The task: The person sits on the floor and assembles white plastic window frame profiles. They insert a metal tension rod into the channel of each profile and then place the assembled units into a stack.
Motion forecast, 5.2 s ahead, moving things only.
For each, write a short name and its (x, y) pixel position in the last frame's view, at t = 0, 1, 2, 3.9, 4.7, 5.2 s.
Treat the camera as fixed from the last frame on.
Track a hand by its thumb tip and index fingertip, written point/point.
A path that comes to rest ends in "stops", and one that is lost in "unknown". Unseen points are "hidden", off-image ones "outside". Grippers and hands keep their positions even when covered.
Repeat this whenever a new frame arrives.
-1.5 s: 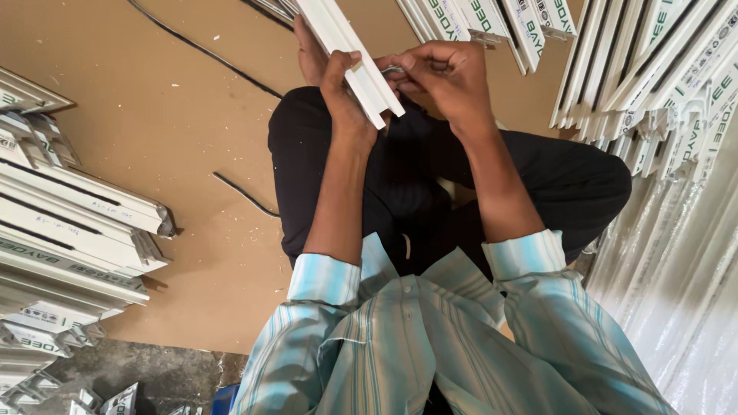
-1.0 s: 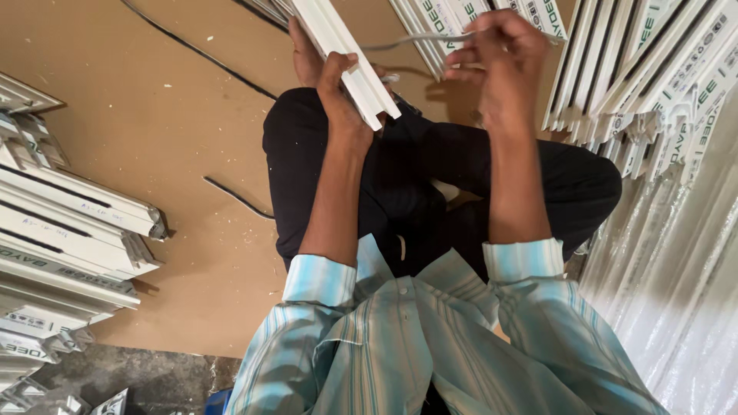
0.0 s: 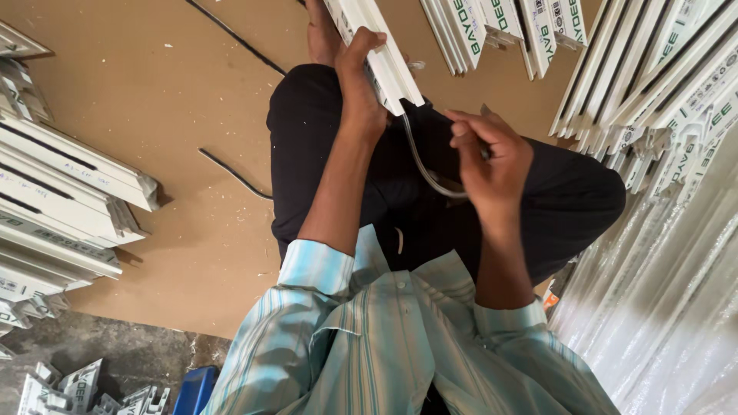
white plastic window profile: (376, 52) (390, 61) (392, 56) (377, 27) (370, 21) (370, 26)
left hand: (374, 35)/(386, 25) (388, 41)/(388, 29) (395, 40)/(396, 26) (364, 14)/(386, 14) (361, 16)/(384, 14) (375, 28)/(381, 17)
right hand: (461, 122)/(455, 110) (426, 116)/(442, 115) (431, 99)/(452, 79) unknown

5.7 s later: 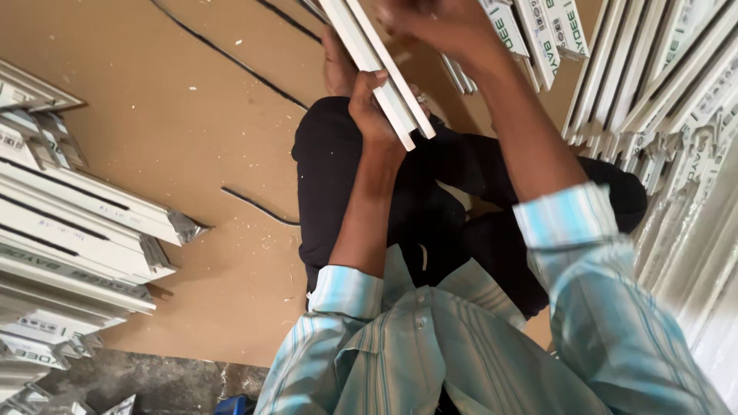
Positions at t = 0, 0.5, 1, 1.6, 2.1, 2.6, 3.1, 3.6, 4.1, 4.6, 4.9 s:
white plastic window profile: (378, 69) (385, 72) (391, 68) (383, 68) (371, 74) (356, 69) (379, 76) (385, 82) (389, 88) stops
thin flexible gray strip: hidden hidden hidden hidden hidden (403, 92) (462, 162) (535, 153) (533, 169) stops
left hand: (381, 74)/(404, 70) (375, 65)/(405, 63) (385, 59)/(401, 60) (367, 53)/(387, 30) (375, 70)/(399, 70) (367, 75)/(350, 44) (389, 88)/(401, 38) (387, 83)/(404, 44) (386, 89)/(412, 52) stops
right hand: (388, 36)/(389, 19) (399, 75)/(399, 43) (398, 67)/(396, 33) (376, 41)/(391, 25) (413, 92)/(408, 73) (398, 107)/(402, 94) (489, 142)/(491, 138) (705, 153)/(693, 152) (432, 155)/(431, 151) (430, 149)/(436, 141) (428, 150)/(435, 139)

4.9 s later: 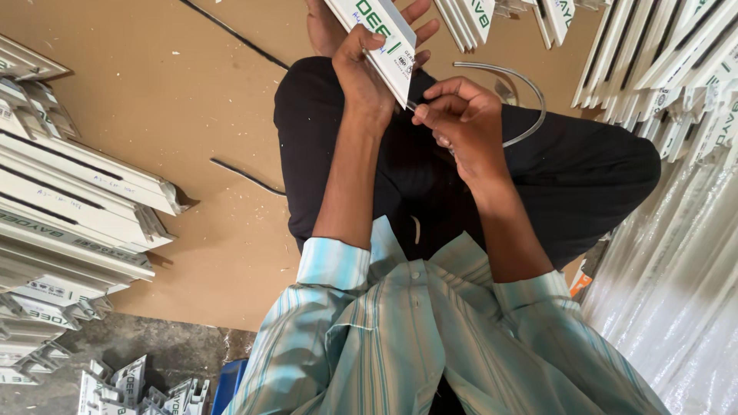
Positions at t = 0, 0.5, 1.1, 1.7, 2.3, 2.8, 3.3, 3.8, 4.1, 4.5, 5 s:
white plastic window profile: (378, 40) (377, 39) (382, 31) (408, 8) (407, 15) (420, 27) (409, 40) (443, 80) (448, 94) (454, 102) (460, 103)
thin flexible gray strip: (532, 130) (528, 127) (506, 140) (480, 143) (460, 102) (485, 136) (457, 126) (464, 132) (457, 127) (455, 125) (459, 121)
left hand: (376, 43)/outside (377, 43)/outside (388, 29)/outside (430, 51)/(433, 29) (401, 20)/outside (452, 93)/(442, 60) (401, 35)/(398, 15) (394, 19)/outside (394, 3)/outside outside/(386, 1) outside
right hand: (419, 109)/(427, 97) (415, 105)/(426, 91) (420, 77)/(416, 63) outside (445, 22)/(440, 12) (476, 53)/(464, 40) (480, 83)/(460, 69) (526, 150)/(492, 138) (534, 174)/(502, 159) (539, 183)/(507, 169) (542, 184)/(511, 171)

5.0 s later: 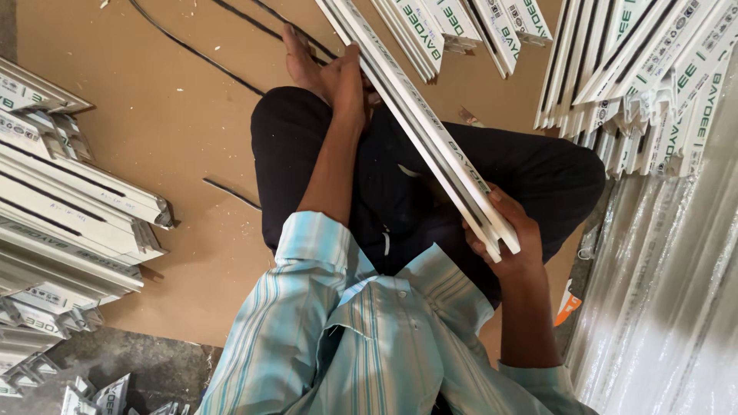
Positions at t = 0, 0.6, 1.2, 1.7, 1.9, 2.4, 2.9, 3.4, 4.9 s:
white plastic window profile: (420, 124) (392, 121) (376, 71) outside outside outside outside stops
thin flexible gray strip: (420, 141) (391, 130) hidden hidden hidden hidden hidden hidden hidden
left hand: (332, 29)/(366, 41) (359, 49)/(394, 71) (355, 49)/(378, 20) (355, 38)/(389, 15) (360, 37)/(392, 18) (365, 37)/(397, 22) stops
right hand: (499, 195)/(471, 186) (455, 203)/(438, 188) (447, 179)/(460, 111) (513, 18)/outside (509, 19)/outside (478, 25)/outside (484, 32)/outside (477, 31)/outside (476, 30)/outside

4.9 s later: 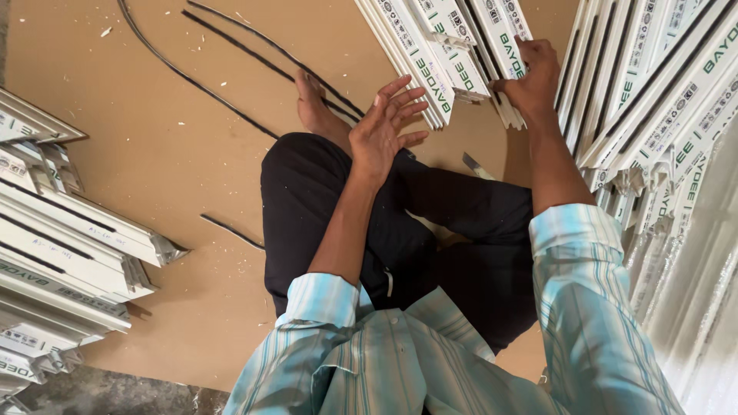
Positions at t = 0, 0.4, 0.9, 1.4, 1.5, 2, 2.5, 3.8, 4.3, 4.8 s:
white plastic window profile: (505, 52) (516, 73) stops
left hand: (375, 92)/(410, 79) (375, 93)/(409, 79) (378, 115)/(411, 92) (381, 112)/(417, 89) (383, 111)/(419, 88) (376, 123)/(413, 98) (395, 106)/(434, 82) unknown
right hand: (481, 82)/(507, 29) (543, 42)/outside outside outside outside outside outside (432, 216)/(423, 216) (422, 214)/(417, 214) (428, 202)/(424, 202)

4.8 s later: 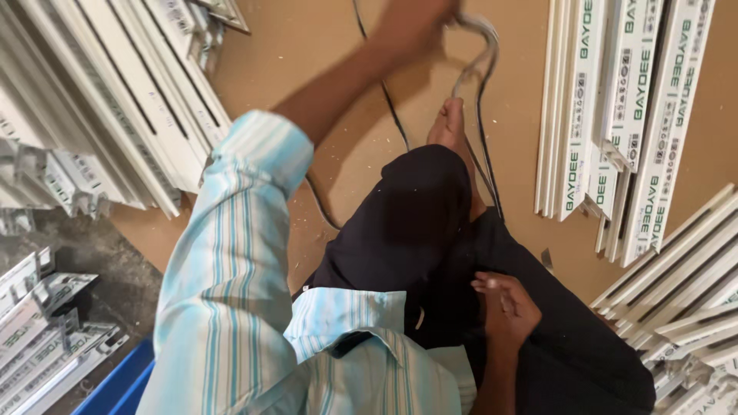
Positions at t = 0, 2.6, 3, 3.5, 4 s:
pair of thin flexible dark strips: hidden (481, 252) (488, 232) (485, 227) (482, 282)
white plastic window profile: (632, 81) (564, 108) (418, 96) (400, 109) (438, 197)
right hand: (490, 278)/(486, 275) (481, 309)/(481, 298) (468, 291)/(469, 279) (469, 278)/(473, 266) (525, 300)/(529, 281)

